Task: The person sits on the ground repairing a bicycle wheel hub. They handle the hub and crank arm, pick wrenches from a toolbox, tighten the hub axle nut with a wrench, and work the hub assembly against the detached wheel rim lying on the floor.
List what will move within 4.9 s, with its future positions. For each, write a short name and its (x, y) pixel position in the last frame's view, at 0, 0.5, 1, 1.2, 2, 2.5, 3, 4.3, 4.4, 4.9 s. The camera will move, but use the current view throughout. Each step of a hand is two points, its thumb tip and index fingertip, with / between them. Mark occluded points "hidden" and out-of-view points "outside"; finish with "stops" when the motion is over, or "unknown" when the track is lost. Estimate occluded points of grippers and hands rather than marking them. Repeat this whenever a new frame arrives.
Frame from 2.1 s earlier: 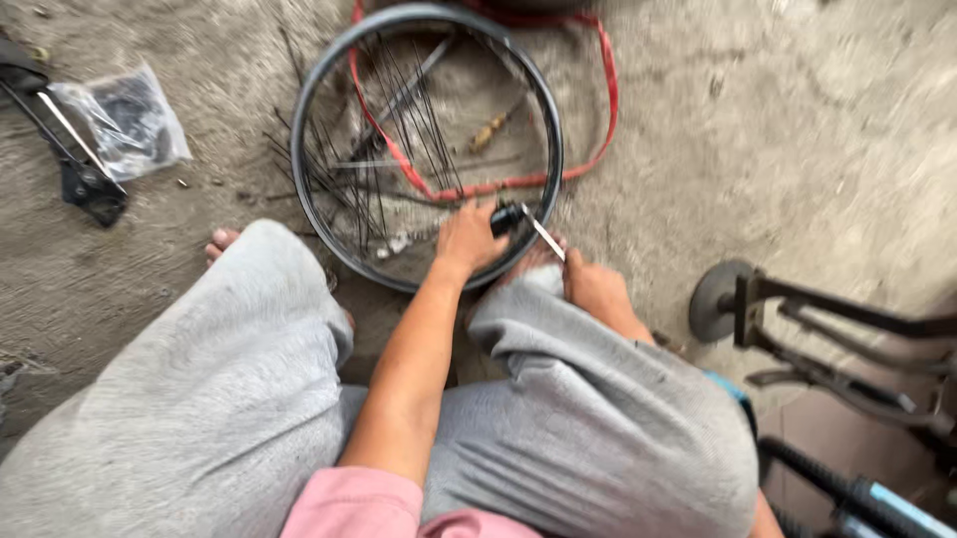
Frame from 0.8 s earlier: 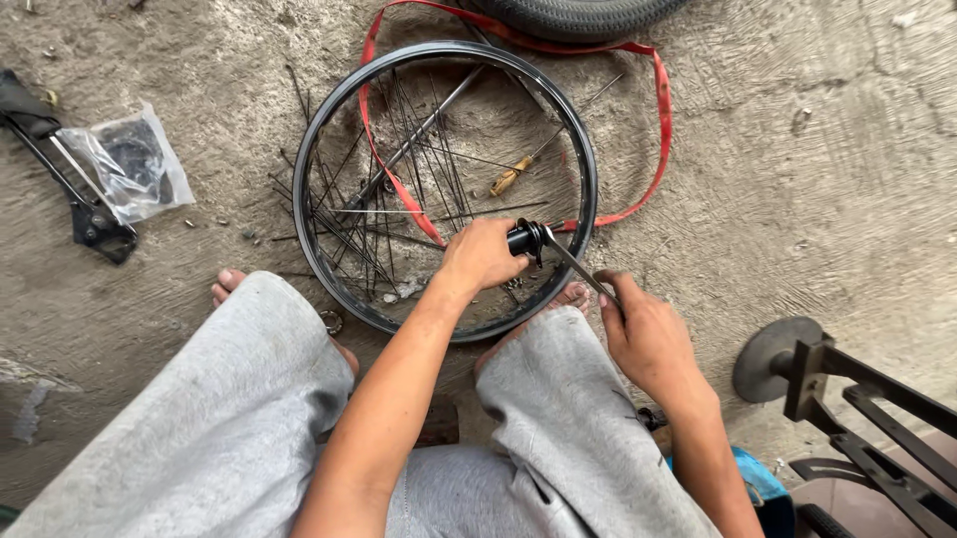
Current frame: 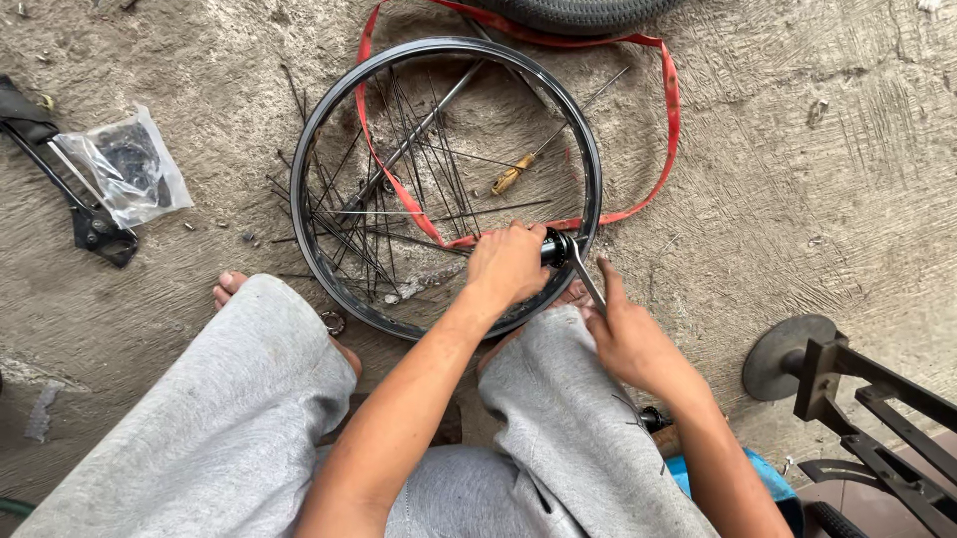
black bicycle hub with brake arm: (550, 248) (560, 271) (543, 261) (535, 260) (526, 259) (471, 236) (517, 243) (592, 326) (592, 323) (584, 303)
small silver combination wrench: (591, 284) (580, 303) (563, 287) (559, 284) (553, 280) (537, 293) (607, 342) (609, 388) stops
left hand: (541, 269)/(534, 242) (543, 278)/(543, 260) (524, 280)/(529, 247) (522, 284)/(525, 245) (515, 283)/(514, 247) (475, 259)/(469, 227) (524, 272)/(514, 257) (588, 352)/(584, 325) (589, 349)/(584, 321) (593, 306)/(581, 310)
right hand: (585, 313)/(603, 266) (570, 313)/(580, 298) (555, 291)/(568, 270) (549, 286)/(564, 269) (544, 281)/(554, 280) (525, 294)/(528, 290) (585, 334)/(607, 329) outside/(516, 527) outside outside

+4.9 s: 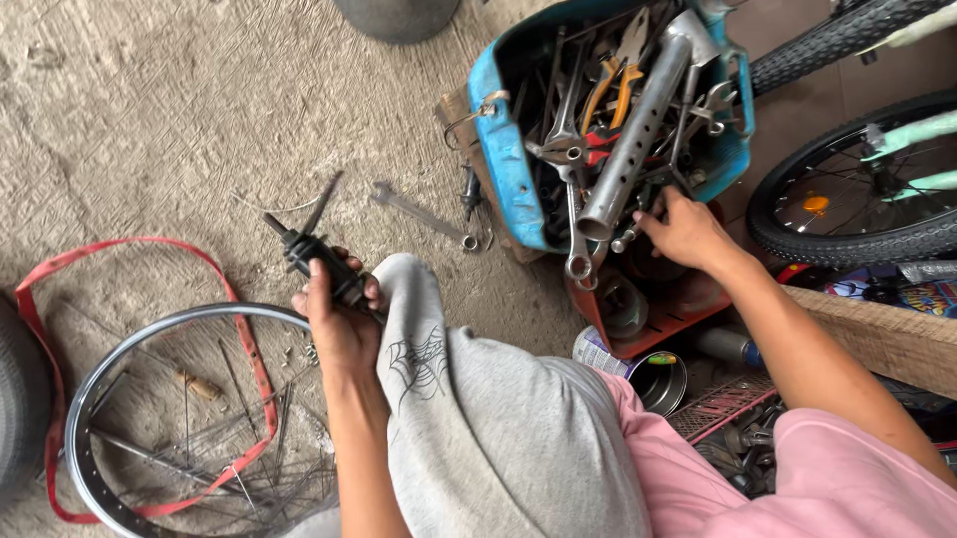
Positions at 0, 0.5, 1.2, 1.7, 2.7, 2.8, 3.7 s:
black bicycle hub with brake arm: (323, 267) (337, 262) (334, 264) (341, 263) stops
perforated silver metal tube: (640, 131) (640, 131) (640, 131) (640, 131) (666, 134) (679, 138) (659, 90)
left hand: (319, 265)/(340, 259) (303, 269)/(350, 242) (301, 271)/(348, 244) (307, 269)/(353, 245) (312, 264)/(366, 242) (310, 263)/(364, 242) (317, 267)/(365, 252)
right hand: (636, 218)/(659, 216) (646, 210)/(671, 211) (638, 221)/(668, 199) (628, 224)/(664, 190) (624, 241)/(636, 224) (643, 246)/(655, 230) (667, 152)/(665, 120)

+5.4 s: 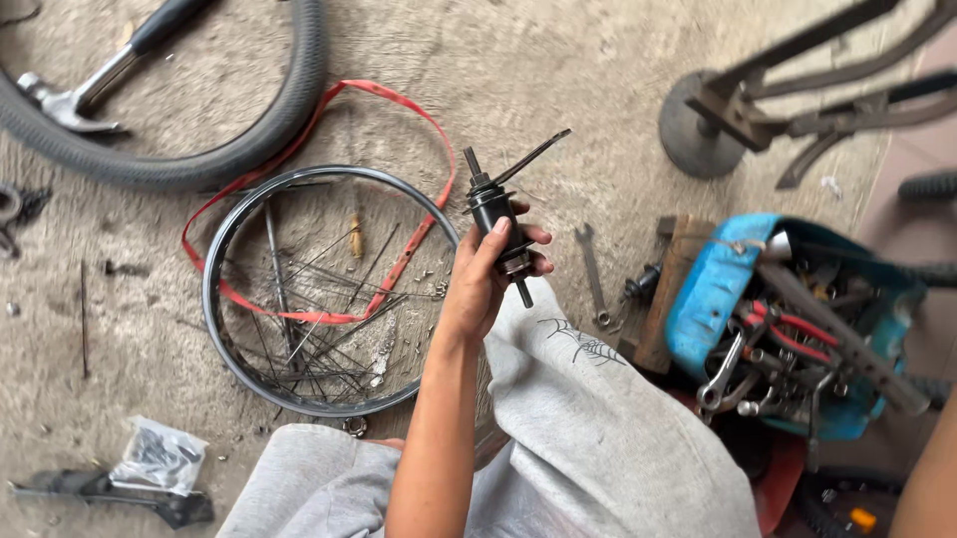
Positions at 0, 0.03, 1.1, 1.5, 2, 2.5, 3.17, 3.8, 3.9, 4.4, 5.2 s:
black bicycle hub with brake arm: (498, 221) (493, 219) (399, 236) (392, 237) (399, 225) (411, 228) (412, 238) (400, 242) (394, 243) (407, 237) (399, 241)
large dark double open-end wrench: hidden hidden (475, 261) (474, 263) (481, 247) (478, 244) (466, 224) (451, 228) (445, 230) (443, 233) (452, 223)
left hand: (501, 221)/(522, 210) (493, 219)/(517, 208) (380, 224)/(424, 227) (373, 225)/(416, 227) (374, 221)/(418, 213) (388, 225)/(425, 213) (387, 244)/(423, 211) (377, 245)/(408, 213) (373, 246)/(398, 216) (388, 241)/(416, 216) (377, 245)/(406, 215)

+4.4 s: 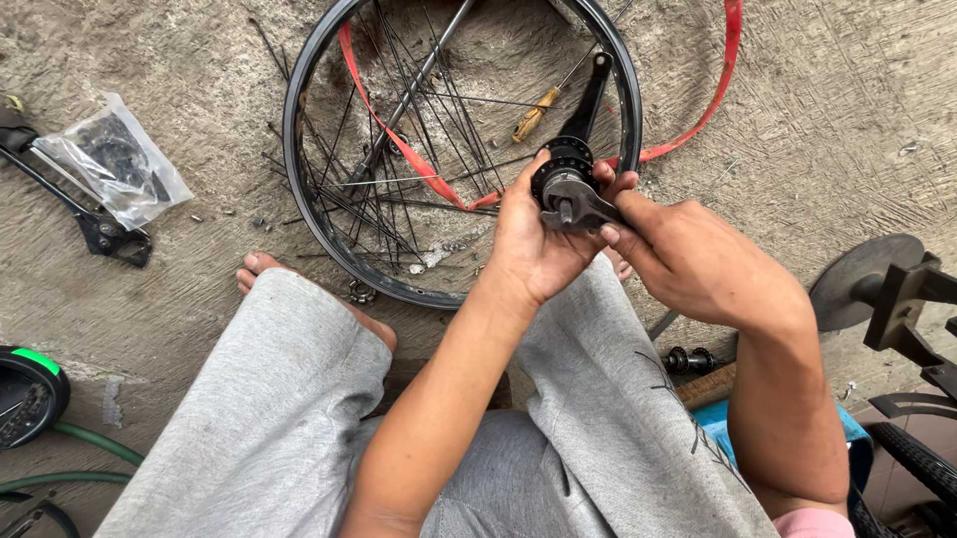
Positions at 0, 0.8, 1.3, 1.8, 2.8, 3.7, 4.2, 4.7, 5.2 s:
large dark double open-end wrench: (622, 220) (640, 218) (642, 221) (644, 223) (645, 223) (633, 220) (627, 221) (628, 222) (611, 222)
left hand: (539, 148)/(599, 161) (527, 144)/(593, 151) (530, 143)/(599, 154) (529, 144)/(598, 153) (531, 148)/(599, 155) (526, 149)/(595, 159) (522, 148)/(576, 162) stops
right hand: (610, 235)/(630, 233) (629, 233)/(644, 227) (631, 236)/(643, 223) (632, 235)/(647, 229) (633, 236)/(648, 230) (623, 238)/(640, 228) (614, 237)/(626, 228) (614, 238)/(623, 229) (598, 236)/(608, 228)

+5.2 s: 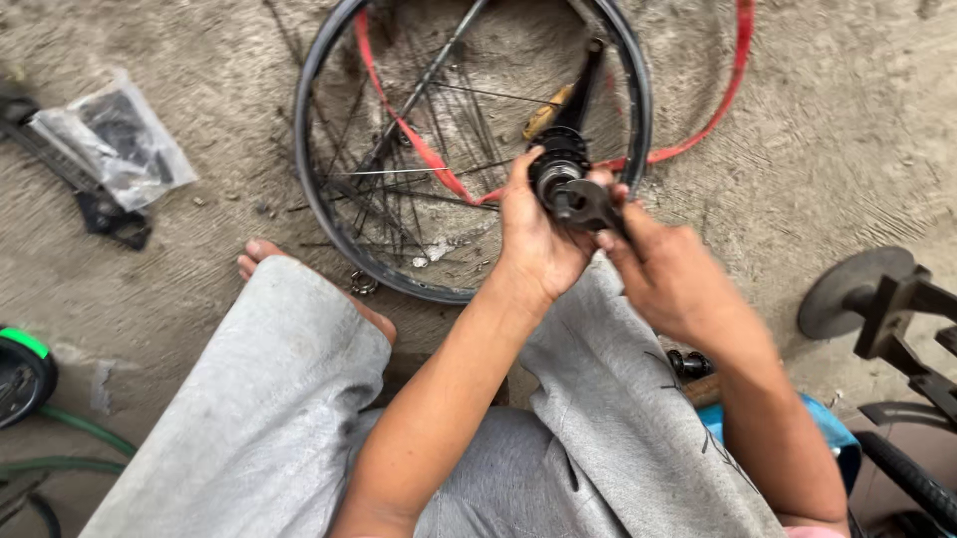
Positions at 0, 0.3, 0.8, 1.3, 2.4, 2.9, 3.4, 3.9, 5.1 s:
black bicycle hub with brake arm: (559, 166) (563, 158) (492, 141) (570, 173) (572, 168) (552, 160) (563, 160) (591, 166) (517, 166)
large dark double open-end wrench: (616, 223) (640, 227) (831, 189) (739, 205) (731, 202) (699, 202) (755, 219) (763, 242) (597, 221)
left hand: (534, 148)/(586, 163) (534, 136)/(593, 160) (474, 117)/(526, 122) (548, 147)/(604, 159) (547, 149)/(613, 159) (530, 146)/(590, 151) (536, 144)/(602, 162) (565, 156)/(616, 194) (502, 152)/(537, 181)
right hand: (604, 236)/(613, 229) (638, 241)/(642, 240) (901, 226)/(853, 198) (838, 218)/(788, 209) (833, 216)/(781, 204) (792, 216)/(744, 204) (859, 236)/(799, 228) (872, 271)/(809, 244) (622, 226)/(612, 216)

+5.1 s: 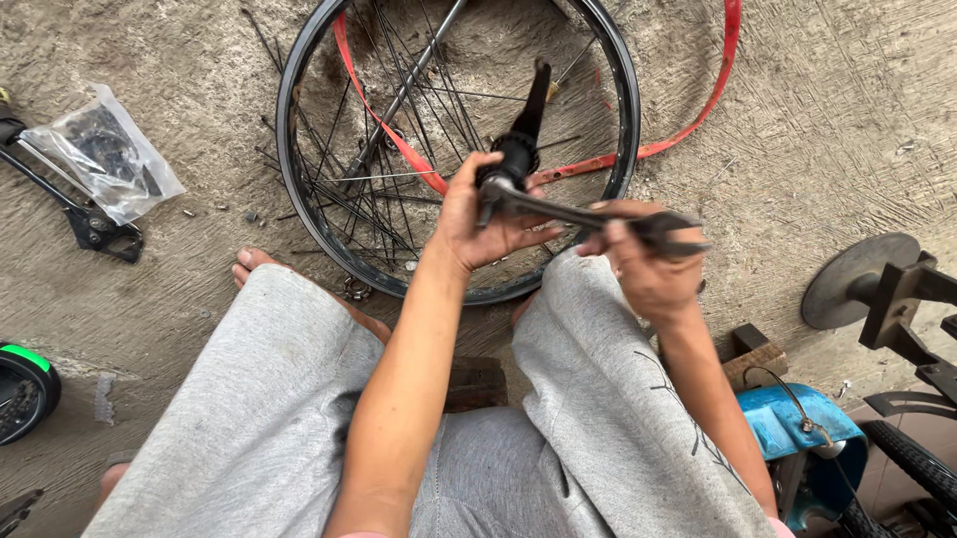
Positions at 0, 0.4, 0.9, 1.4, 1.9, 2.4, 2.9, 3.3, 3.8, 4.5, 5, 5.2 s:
black bicycle hub with brake arm: (508, 164) (482, 176) (466, 166) (463, 162) (460, 158) (435, 164) (449, 165) (454, 164) (454, 156) (541, 185) (574, 198) (585, 206)
small silver combination wrench: (670, 317) (670, 317) (670, 317) (670, 317) (670, 317) (655, 324) (663, 316) (683, 305) (601, 238) (635, 249) (675, 261) (672, 292)
large dark double open-end wrench: (589, 218) (524, 217) (467, 221) (463, 252) (470, 266) (367, 283) (385, 268) (401, 255) (422, 238) (517, 254) (535, 267) (540, 271)
left hand: (492, 151)/(529, 179) (451, 158)/(509, 183) (428, 191)/(488, 171) (429, 161)/(480, 181) (426, 167)/(465, 184) (409, 154)/(397, 175) (442, 147)/(415, 140) (451, 149)/(420, 143) (424, 142)/(437, 139) (516, 181)/(527, 148) (550, 184)/(568, 159) (560, 182)/(588, 179)
right hand: (615, 223)/(605, 212) (530, 217)/(526, 207) (458, 233)/(458, 211) (468, 275)/(458, 253) (499, 288)/(493, 250) (648, 299)/(674, 298) (637, 321)/(663, 320) (661, 308)/(671, 306) (587, 233)/(574, 237) (594, 234)/(570, 257) (629, 256)/(598, 265) (641, 278)/(605, 292)

